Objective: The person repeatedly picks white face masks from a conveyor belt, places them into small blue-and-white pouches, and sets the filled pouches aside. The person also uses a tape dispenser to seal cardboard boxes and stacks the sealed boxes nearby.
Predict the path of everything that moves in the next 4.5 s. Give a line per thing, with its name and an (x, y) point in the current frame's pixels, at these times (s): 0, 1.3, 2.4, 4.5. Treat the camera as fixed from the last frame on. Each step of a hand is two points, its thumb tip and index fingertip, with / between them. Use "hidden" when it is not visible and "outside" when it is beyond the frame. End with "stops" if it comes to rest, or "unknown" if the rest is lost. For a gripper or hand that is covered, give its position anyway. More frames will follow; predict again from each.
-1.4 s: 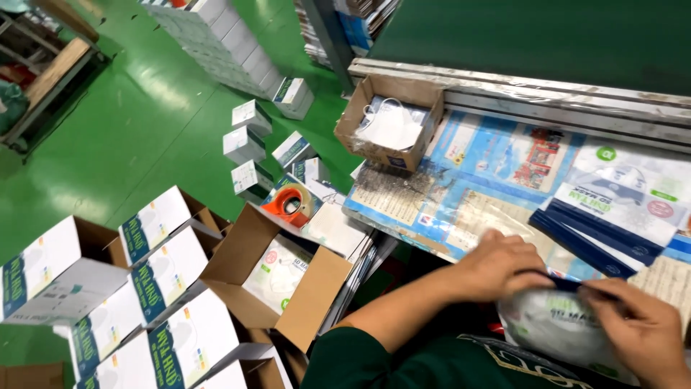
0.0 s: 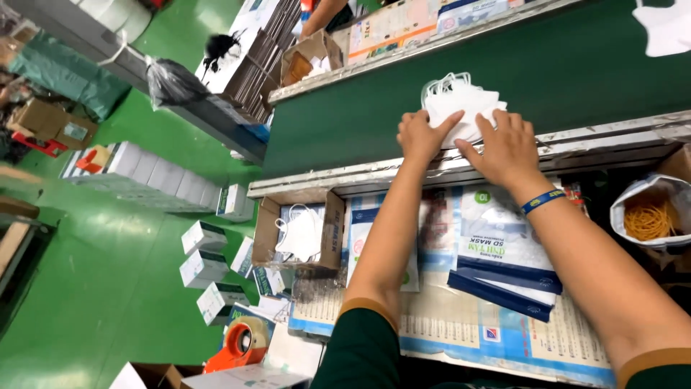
stack of white face masks: (462, 110) (475, 356) (492, 316) hidden
blue-and-white mask pouch: (502, 236) (502, 236) (519, 231) (467, 368)
left hand: (462, 122)/(424, 115) (436, 370)/(445, 347) (469, 317)/(482, 298) (428, 337)/(437, 329)
right hand: (459, 145)/(477, 116) (494, 351)/(488, 336) (500, 269)/(491, 261) (534, 313)/(527, 312)

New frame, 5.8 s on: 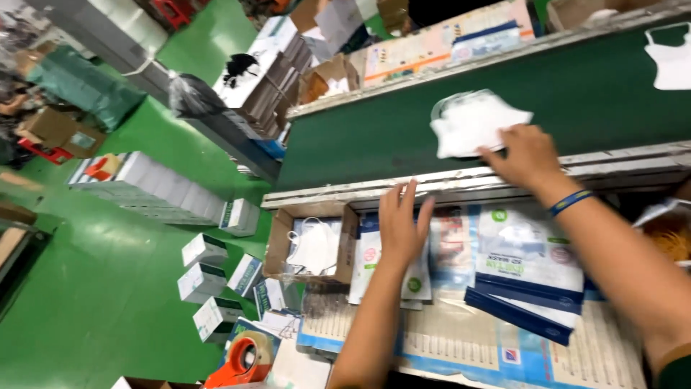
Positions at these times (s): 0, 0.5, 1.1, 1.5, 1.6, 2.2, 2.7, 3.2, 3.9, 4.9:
stack of white face masks: (478, 124) (485, 137) (469, 361) (496, 384) (485, 382) (530, 384) (533, 385) (467, 332) hidden hidden
blue-and-white mask pouch: (529, 249) (529, 249) (529, 249) (529, 249) (529, 249) (535, 245) (567, 254) (566, 296) outside (400, 268)
left hand: (432, 205)/(413, 180) (482, 151)/(451, 133) (466, 377)/(446, 318) outside/(460, 358) outside/(468, 370) (530, 364)/(527, 300) (523, 370)/(527, 335) (474, 314)/(477, 304) outside (395, 249)/(396, 228)
right hand: (487, 148)/(507, 135) (526, 126)/(519, 124) (483, 383)/(479, 342) outside/(491, 369) outside/(492, 378) (539, 306)/(543, 300) (521, 284)/(514, 282) (488, 339)/(483, 308) outside (504, 307)/(502, 279)

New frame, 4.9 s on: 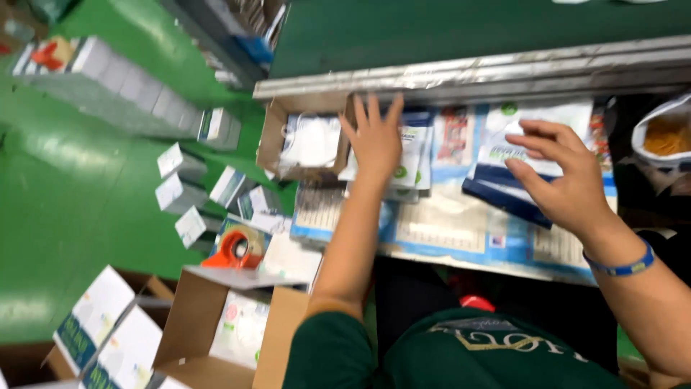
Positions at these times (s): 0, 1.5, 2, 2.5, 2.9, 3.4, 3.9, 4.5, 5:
blue-and-white mask pouch: (402, 153) (385, 150) stops
stack of white face masks: hidden (492, 198) (486, 235) (470, 256) (510, 239) (513, 223) (473, 180) hidden hidden
blue-and-white mask pouch: (529, 135) (529, 135) (529, 135) (529, 135) (532, 133) (548, 132) (563, 147) (523, 225) (513, 280)
left hand: (400, 131)/(403, 109) (475, 214)/(452, 149) (476, 236)/(473, 199) (460, 238)/(454, 218) (510, 225)/(511, 189) (508, 217)/(517, 190) (478, 168)/(481, 160) (489, 233)/(503, 223) (495, 292)/(501, 280)
right hand: (514, 161)/(517, 133) (509, 230)/(498, 190) (489, 243)/(486, 222) (536, 198)/(528, 185) (523, 178)/(528, 177) (522, 153)/(513, 149) (496, 185)/(499, 156) (487, 253)/(474, 226) (518, 278)/(511, 265)

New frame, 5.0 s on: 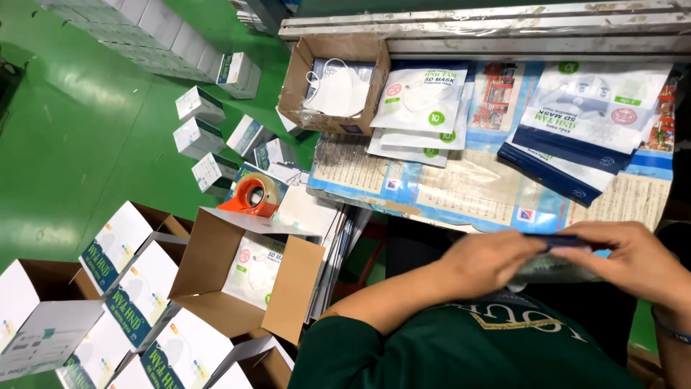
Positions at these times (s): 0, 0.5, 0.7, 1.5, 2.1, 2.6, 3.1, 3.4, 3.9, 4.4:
blue-and-white mask pouch: (551, 259) (504, 228) (441, 127) (424, 94) stops
left hand: (528, 269)/(537, 257) (481, 188)/(492, 179) (437, 81)/(448, 73) (483, 193)/(479, 168) (483, 201)/(481, 182) (485, 186)/(483, 167) outside outside (475, 186)/(476, 171) (440, 178)/(442, 171)
right hand: (555, 258)/(549, 243) (559, 219)/(552, 207) (578, 186)/(574, 174) (606, 180)/(636, 164) outside outside outside outside outside outside

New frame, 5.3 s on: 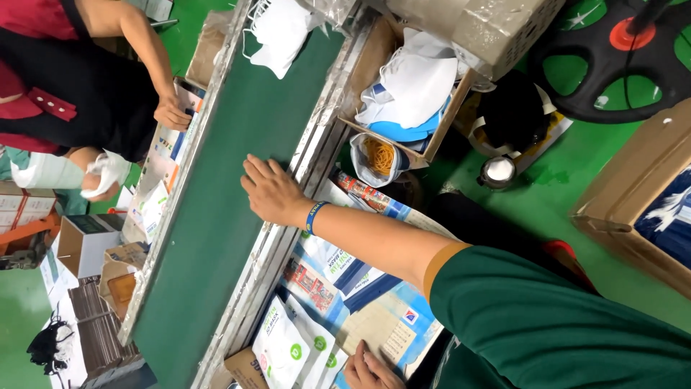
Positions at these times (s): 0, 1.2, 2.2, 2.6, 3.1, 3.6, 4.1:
stack of white face masks: (281, 35) (281, 35) (244, 150) (244, 173) (319, 344) (366, 312) (383, 301)
left hand: (366, 356)/(360, 345) (362, 356)/(355, 348) (237, 190)/(227, 208) (231, 181)/(193, 185) (303, 382)/(269, 351) outside (389, 357)/(349, 342)
right hand: (251, 198)/(246, 178) (252, 194)/(245, 171) (257, 169)/(257, 144) (258, 125)/(254, 120) (246, 166)/(244, 154) (378, 306)/(358, 302) (397, 316)/(374, 302)

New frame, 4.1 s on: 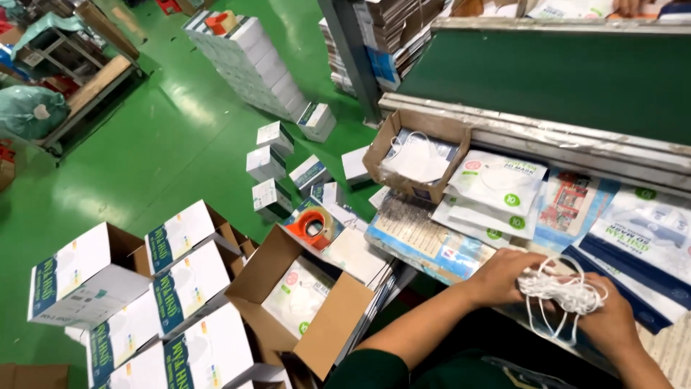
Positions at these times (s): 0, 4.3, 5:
stack of white face masks: (559, 290) (605, 279) (561, 281)
blue-and-white mask pouch: (646, 238) (673, 229) (654, 296)
left hand: (542, 303)/(548, 261) (576, 264)/(597, 247) (564, 291)/(586, 284)
right hand: (558, 307)/(567, 282) (655, 260)/(642, 247) (576, 303)/(580, 274)

